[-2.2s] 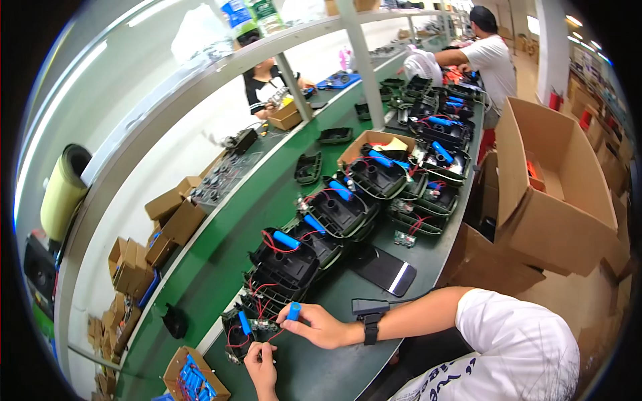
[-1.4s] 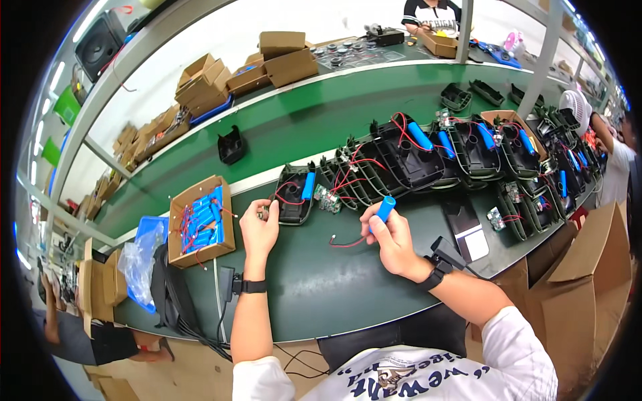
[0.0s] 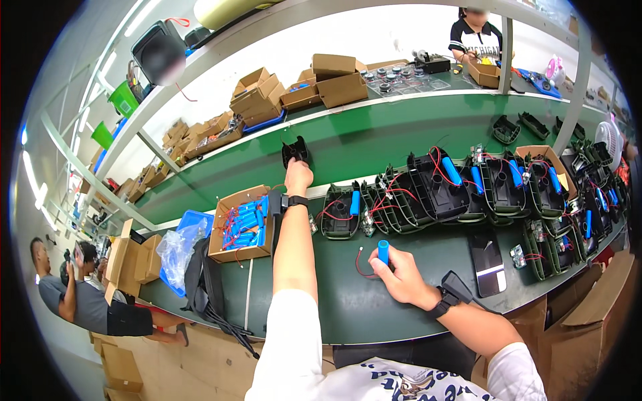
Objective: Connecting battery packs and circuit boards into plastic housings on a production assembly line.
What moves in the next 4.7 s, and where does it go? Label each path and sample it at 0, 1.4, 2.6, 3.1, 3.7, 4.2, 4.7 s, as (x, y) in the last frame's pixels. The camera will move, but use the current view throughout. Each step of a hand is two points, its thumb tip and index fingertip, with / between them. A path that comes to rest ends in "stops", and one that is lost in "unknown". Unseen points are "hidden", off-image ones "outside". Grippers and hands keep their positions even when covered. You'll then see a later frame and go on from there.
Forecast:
blue battery pack with red wire: (383, 253) (379, 266) (380, 264) (376, 262) (370, 253) (374, 263) (374, 263)
black plastic housing: (296, 153) (342, 272) (363, 276) stops
small green circuit board: hidden hidden hidden (336, 253) (340, 252) (354, 247) (358, 240)
left hand: (304, 167)/(306, 165) (356, 306)/(357, 306) (355, 277)/(352, 278) (361, 250)/(353, 258) (348, 263)/(359, 235) (355, 249)/(352, 226) (361, 252)/(345, 248)
right hand: (373, 260)/(377, 262) (378, 257)/(366, 245) (378, 248)/(377, 242) (378, 253)/(377, 248) (380, 257)/(379, 247) (386, 248)/(376, 239) (381, 255)/(376, 246)

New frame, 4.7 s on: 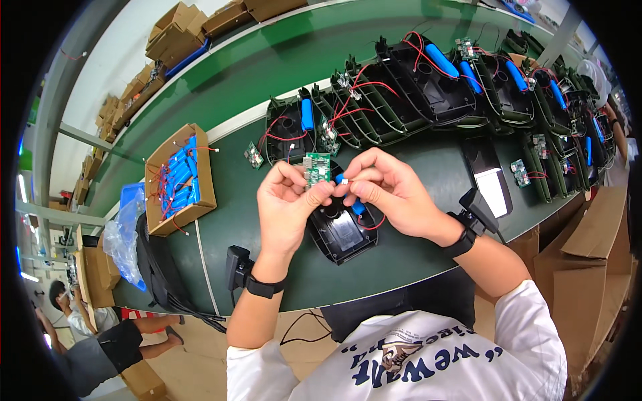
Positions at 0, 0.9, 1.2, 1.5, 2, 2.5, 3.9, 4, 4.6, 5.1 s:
small green circuit board: (317, 169) (334, 167) (328, 165) (332, 168) (345, 172) (345, 172) (340, 172) (344, 187) (340, 193) (346, 199)
left hand: (325, 185)/(302, 184) (336, 192)/(321, 185) (335, 189)/(318, 183) (337, 189)/(317, 167) (336, 191)/(329, 171) (335, 192)/(330, 171) (331, 186)/(329, 165) (328, 186)/(327, 171) (332, 189)/(332, 183) (337, 194)/(338, 188)
right hand: (356, 184)/(345, 173) (355, 179)/(356, 173) (354, 185)/(351, 177) (355, 181)/(354, 176) (355, 192)/(356, 192) (354, 188)/(355, 193) (358, 182)/(360, 163) (358, 190)/(352, 174) (356, 201)/(352, 190) (360, 200)/(357, 193)

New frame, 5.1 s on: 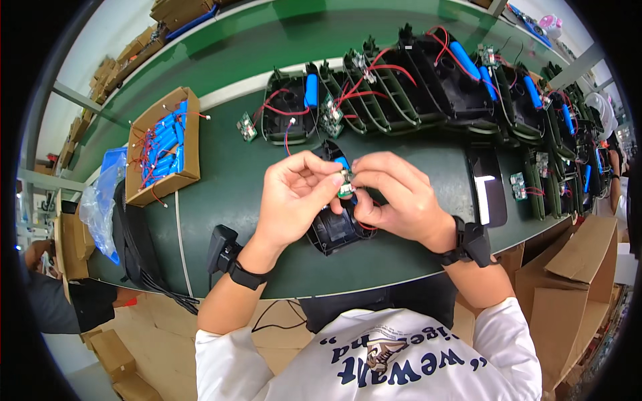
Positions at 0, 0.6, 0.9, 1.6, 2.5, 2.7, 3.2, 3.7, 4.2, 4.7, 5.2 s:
small green circuit board: (345, 184) (297, 148) (291, 145) (305, 149) (319, 159) (316, 150) (294, 126) (311, 130) (318, 137) stops
left hand: (336, 178)/(338, 172) (292, 163)/(291, 133) (284, 152)/(286, 131) (300, 154)/(302, 134) (310, 168)/(309, 149) (304, 159)/(296, 146) (282, 141)/(275, 134) (299, 153)/(290, 137) (308, 160)/(295, 148) (312, 160)/(296, 136) (313, 162)/(298, 138)
right hand: (360, 187)/(359, 180) (359, 178)/(362, 145) (356, 174)/(341, 157) (333, 176)/(322, 151) (340, 149)/(329, 125) (345, 143)/(329, 128) (332, 150)/(327, 144) (330, 151)/(323, 147) (328, 158)/(336, 152) (331, 155)/(340, 149) (333, 156)/(339, 152)

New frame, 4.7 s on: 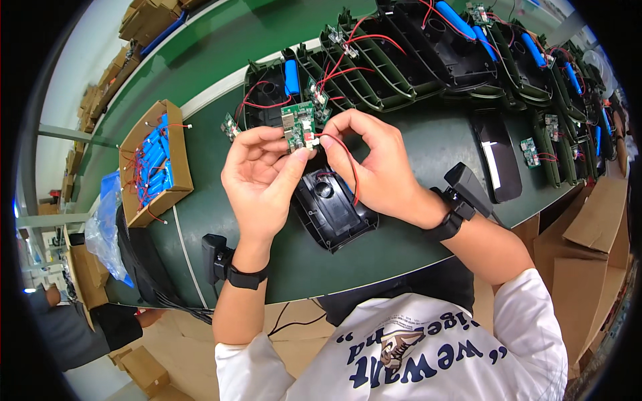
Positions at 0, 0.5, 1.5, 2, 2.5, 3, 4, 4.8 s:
small green circuit board: (299, 126) (299, 129) (302, 135) (304, 152) (310, 158) (311, 161) (281, 130) (283, 137)
left hand: (302, 153)/(280, 130) (303, 155)/(282, 132) (297, 153)/(290, 127) (294, 152)/(298, 135) (300, 153)/(301, 135) (302, 159)/(302, 148) (264, 143)/(271, 115) (277, 146)/(268, 132)
right hand: (322, 145)/(330, 137) (324, 146)/(330, 140) (336, 153)/(325, 136) (326, 164)/(321, 152) (326, 168)/(327, 159) (326, 169)/(324, 161) (312, 152)/(304, 130) (339, 145)/(320, 127)

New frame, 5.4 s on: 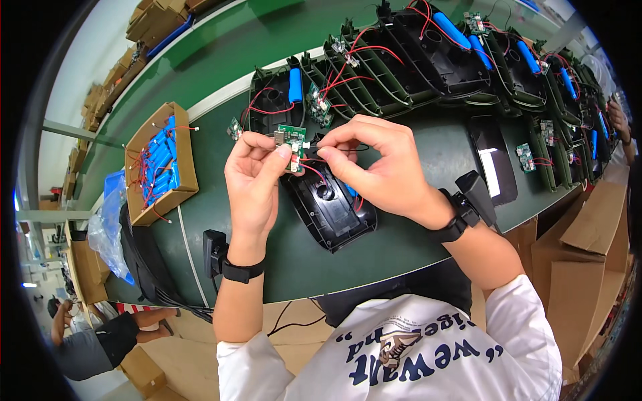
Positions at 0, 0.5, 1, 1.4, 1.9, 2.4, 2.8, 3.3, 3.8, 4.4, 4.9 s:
blue battery pack with red wire: (351, 188) (351, 188) (351, 188) (351, 188) (351, 188) (351, 188) (351, 188) (351, 188) (342, 168) (341, 160) (322, 122)
black plastic housing: (331, 200) (331, 200) (331, 200) (331, 200) (331, 200) (331, 200) (331, 200) (331, 200) (328, 194) (309, 182) (290, 142)
small green circuit board: (291, 146) (299, 150) (305, 151) (310, 155) (309, 149) (306, 157) (307, 167) (299, 158) (277, 154) (254, 150) (239, 125)
left hand: (284, 151)/(273, 143) (296, 157)/(278, 152) (302, 158)/(286, 146) (306, 163)/(293, 152) (306, 157)/(295, 143) (300, 149)/(300, 135) (300, 153)/(303, 144) (288, 144)/(291, 139) (284, 135)/(281, 155) (221, 131)/(263, 122) (275, 149)/(275, 126)
right hand: (327, 154)/(328, 146) (329, 156)/(336, 150) (330, 154)/(331, 149) (330, 156)/(328, 150) (328, 160)/(329, 154) (327, 165)/(319, 154) (328, 170)/(318, 159) (326, 166)/(326, 145) (345, 181)/(344, 146) (328, 174)/(319, 156) (336, 121)/(321, 112)

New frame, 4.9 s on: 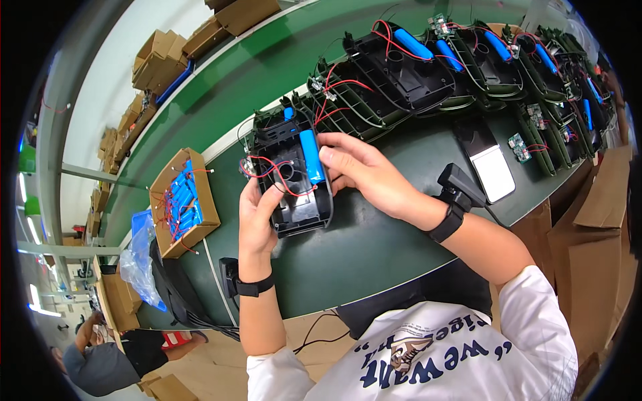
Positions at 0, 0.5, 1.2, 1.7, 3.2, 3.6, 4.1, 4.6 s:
blue battery pack with red wire: (312, 157) (259, 110) (280, 116) (285, 112) (293, 112) stops
black plastic housing: (290, 177) (249, 138) (268, 138) (272, 133) (279, 135) stops
small green circuit board: (248, 167) (222, 140) hidden hidden hidden hidden (248, 158) (248, 158)
left hand: (279, 184)/(279, 164) (233, 146)/(237, 139) (250, 149)/(238, 138) (254, 138)/(246, 133) (251, 136)/(243, 130) (239, 151)/(237, 139) (235, 156)/(235, 161) (183, 193)/(168, 196)
right hand: (322, 155)/(313, 147) (314, 184)/(320, 183) (314, 175)/(315, 170) (309, 187)/(310, 176) (305, 198)/(311, 188) (309, 194)/(314, 185) (314, 197)/(317, 185) (317, 203)/(314, 188)

